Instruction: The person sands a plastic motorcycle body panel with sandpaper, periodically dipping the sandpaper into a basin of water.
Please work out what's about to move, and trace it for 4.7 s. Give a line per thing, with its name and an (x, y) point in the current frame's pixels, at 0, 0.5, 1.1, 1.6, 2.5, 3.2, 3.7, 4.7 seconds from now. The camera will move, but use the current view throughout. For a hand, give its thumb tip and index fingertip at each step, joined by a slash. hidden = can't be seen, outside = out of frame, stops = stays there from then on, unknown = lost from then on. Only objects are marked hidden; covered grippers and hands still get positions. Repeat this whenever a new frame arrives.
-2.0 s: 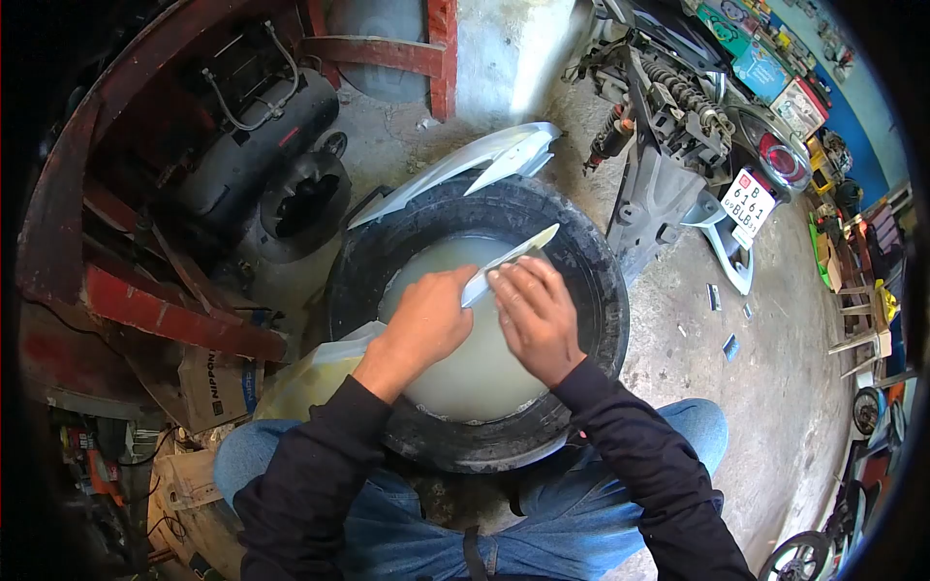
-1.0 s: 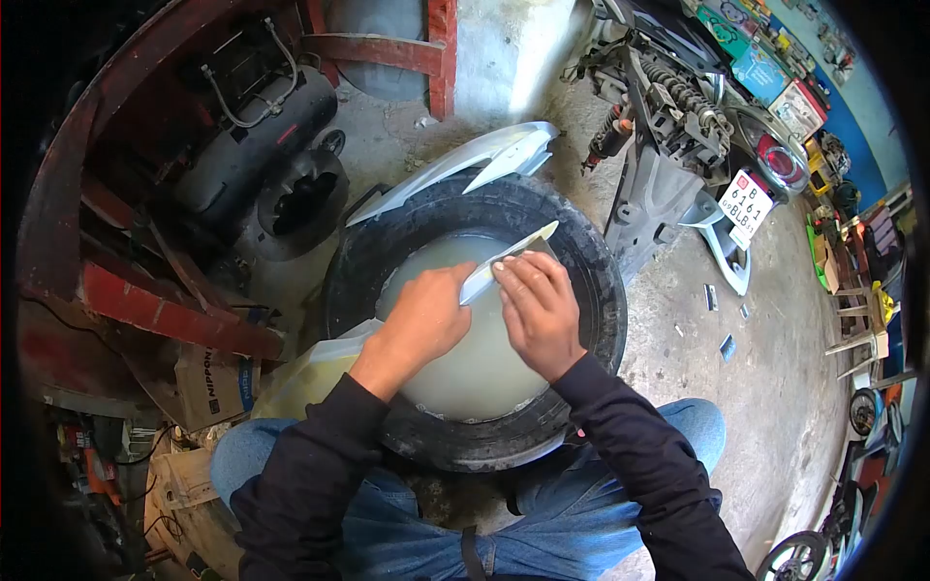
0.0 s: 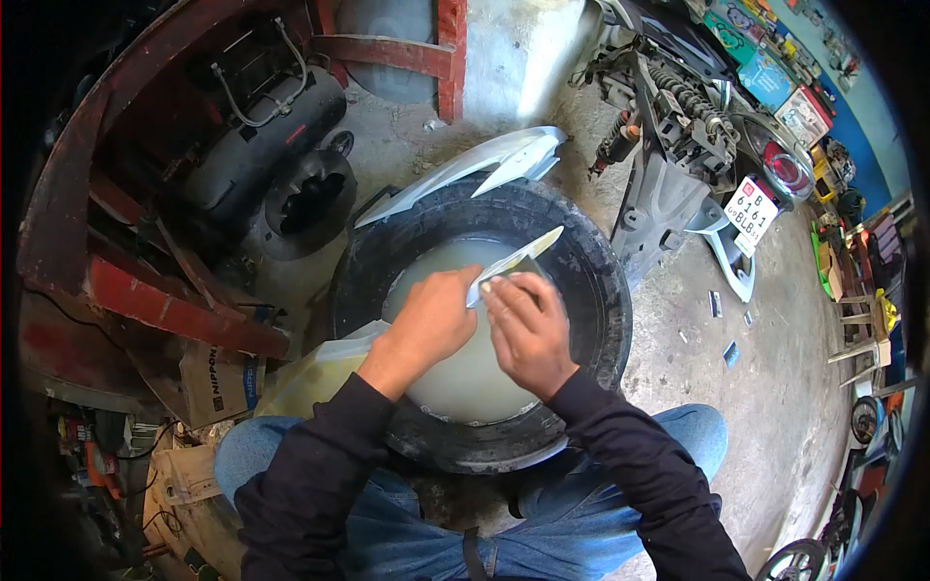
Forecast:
small dark gray piece of sandpaper: (525, 269) (526, 268) (546, 255) (546, 261) (546, 256) (546, 254) (546, 257) (507, 319)
right hand: (502, 307)/(493, 281) (515, 301)/(506, 270) (517, 297)/(509, 270) (510, 305)/(500, 280) (512, 303)/(502, 276) (511, 303)/(502, 278) (517, 298)/(510, 268) (512, 321)/(501, 262)

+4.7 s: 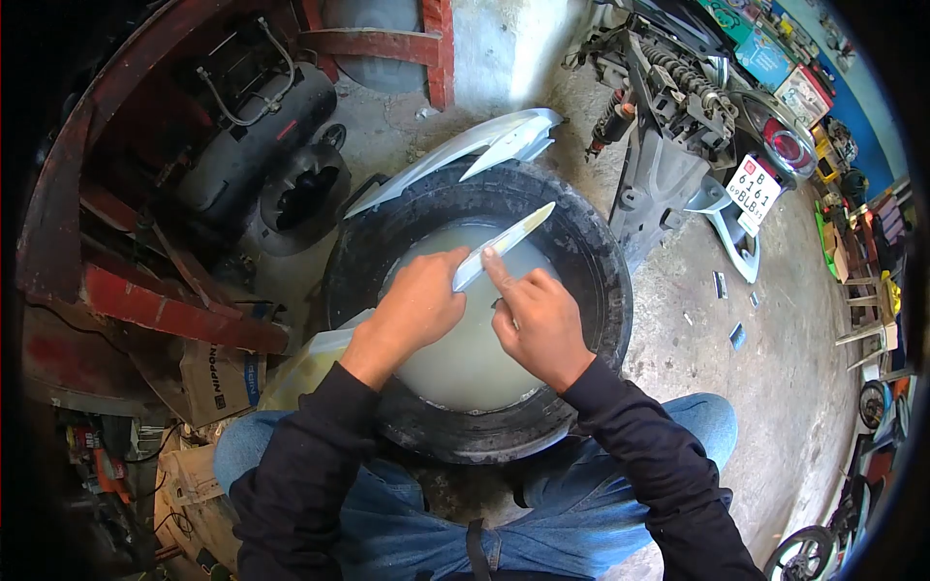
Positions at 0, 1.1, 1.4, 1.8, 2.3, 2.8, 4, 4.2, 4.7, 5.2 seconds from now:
small dark gray piece of sandpaper: (498, 304) (507, 288) (517, 279) (525, 319) (517, 297) (500, 252) (503, 253) (498, 254) (508, 254) (515, 245)
right hand: (504, 306)/(488, 244) (513, 289)/(506, 231) (520, 271)/(518, 261) (520, 317)/(518, 310) (513, 281)/(487, 249) (492, 299)/(473, 266) (486, 299)/(473, 272) (492, 297)/(470, 267) (487, 301)/(470, 272) (492, 291)/(477, 263)

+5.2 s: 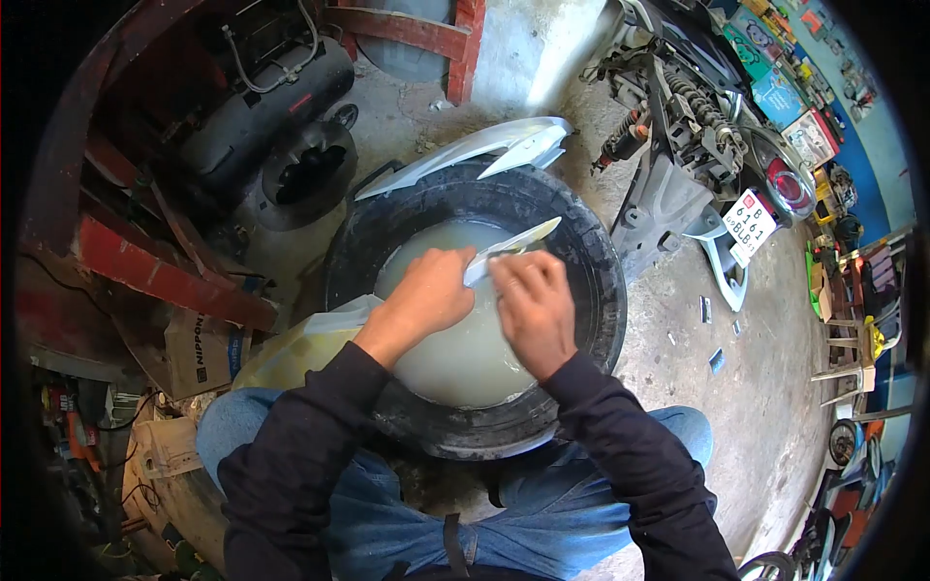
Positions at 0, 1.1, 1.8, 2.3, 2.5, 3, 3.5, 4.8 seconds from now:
small dark gray piece of sandpaper: (530, 250) (521, 259) (501, 263) (513, 252) (499, 266) (494, 269) (498, 265) (509, 259)
right hand: (501, 292)/(492, 262) (508, 260)/(501, 255) (501, 289)/(495, 252) (515, 282)/(510, 241) (506, 289)/(500, 254) (508, 295)/(493, 260) (513, 286)/(504, 254) (514, 285)/(508, 256)

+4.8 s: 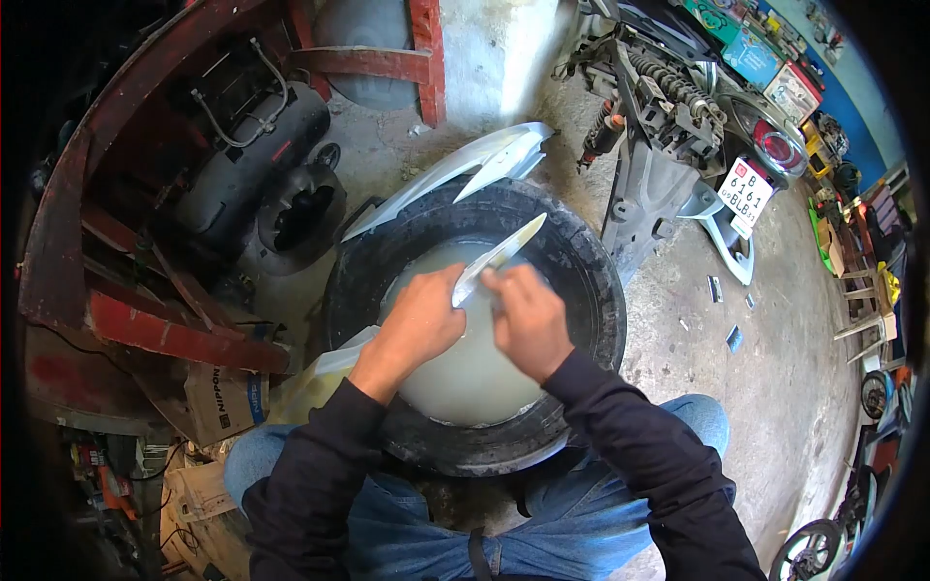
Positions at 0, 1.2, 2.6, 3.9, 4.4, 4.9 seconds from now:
small dark gray piece of sandpaper: (488, 279) (511, 257) (484, 282) (491, 272) (498, 269) (492, 261)
right hand: (499, 303)/(486, 277) (521, 283)/(507, 253) (496, 301)/(485, 278) (505, 294)/(492, 267) (504, 289)/(494, 261) (495, 279)/(485, 256)

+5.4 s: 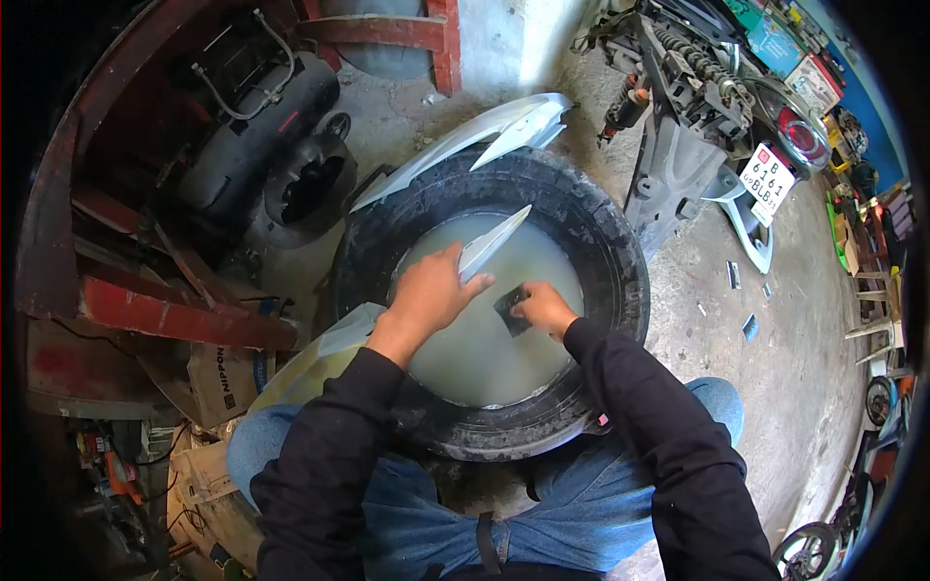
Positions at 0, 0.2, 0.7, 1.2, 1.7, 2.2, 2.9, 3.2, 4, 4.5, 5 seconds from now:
white and yellowish plastic motorcycle body panel: (471, 260) (472, 256) (490, 273) (502, 245) (501, 253) (456, 287) (483, 253) (468, 262) (470, 263) (475, 268) (472, 276)
small dark gray piece of sandpaper: (513, 309) (521, 313) (476, 255) (518, 215) (519, 219) (521, 286) (515, 267) (512, 255) (514, 231) (506, 265) (499, 264)
left hand: (481, 275)/(460, 255) (487, 261)/(464, 249) (486, 261)/(468, 256) (517, 250)/(497, 248) (496, 259)/(500, 227) (482, 266)/(486, 230) (474, 271)/(487, 229) (456, 276)/(469, 241) (452, 280)/(466, 245) (456, 280)/(478, 240) (456, 290)/(477, 257)
right hand: (512, 302)/(507, 297) (522, 304)/(523, 292) (490, 251)/(467, 240) (541, 212)/(514, 199) (540, 216)/(515, 198) (527, 277)/(521, 269) (521, 264)/(526, 228) (486, 275)/(497, 233) (511, 248)/(513, 203) (522, 278)/(514, 224) (509, 285)/(500, 235)

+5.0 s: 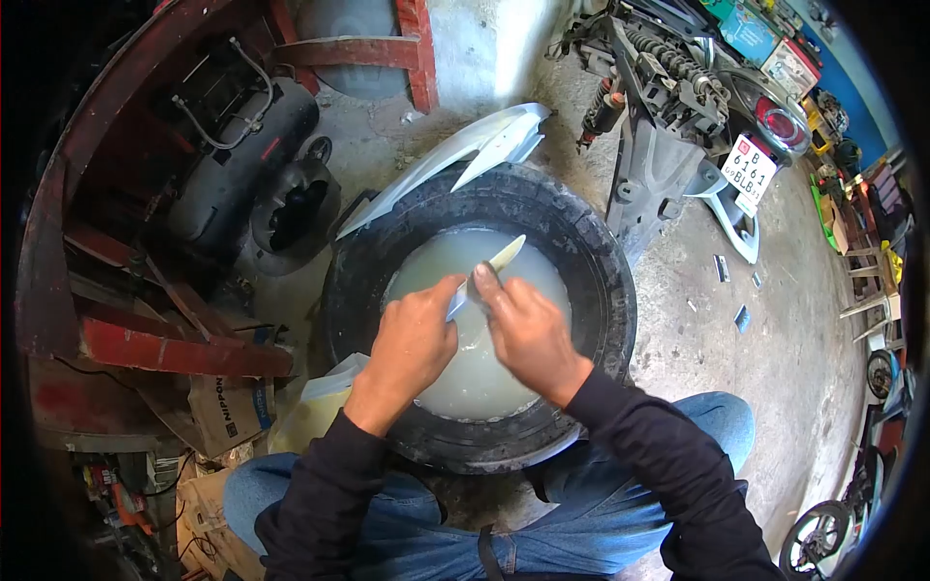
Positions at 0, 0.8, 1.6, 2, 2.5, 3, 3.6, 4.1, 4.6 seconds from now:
small dark gray piece of sandpaper: (482, 285) (546, 247) (494, 288) (507, 270) (496, 274) (499, 277) (502, 278) (494, 290) (489, 284)
right hand: (494, 304)/(481, 258) (556, 240)/(522, 237) (507, 306)/(494, 265) (517, 288)/(506, 249) (515, 282)/(502, 243) (521, 289)/(507, 248) (521, 295)/(501, 257) (511, 309)/(493, 270) (506, 305)/(489, 265)

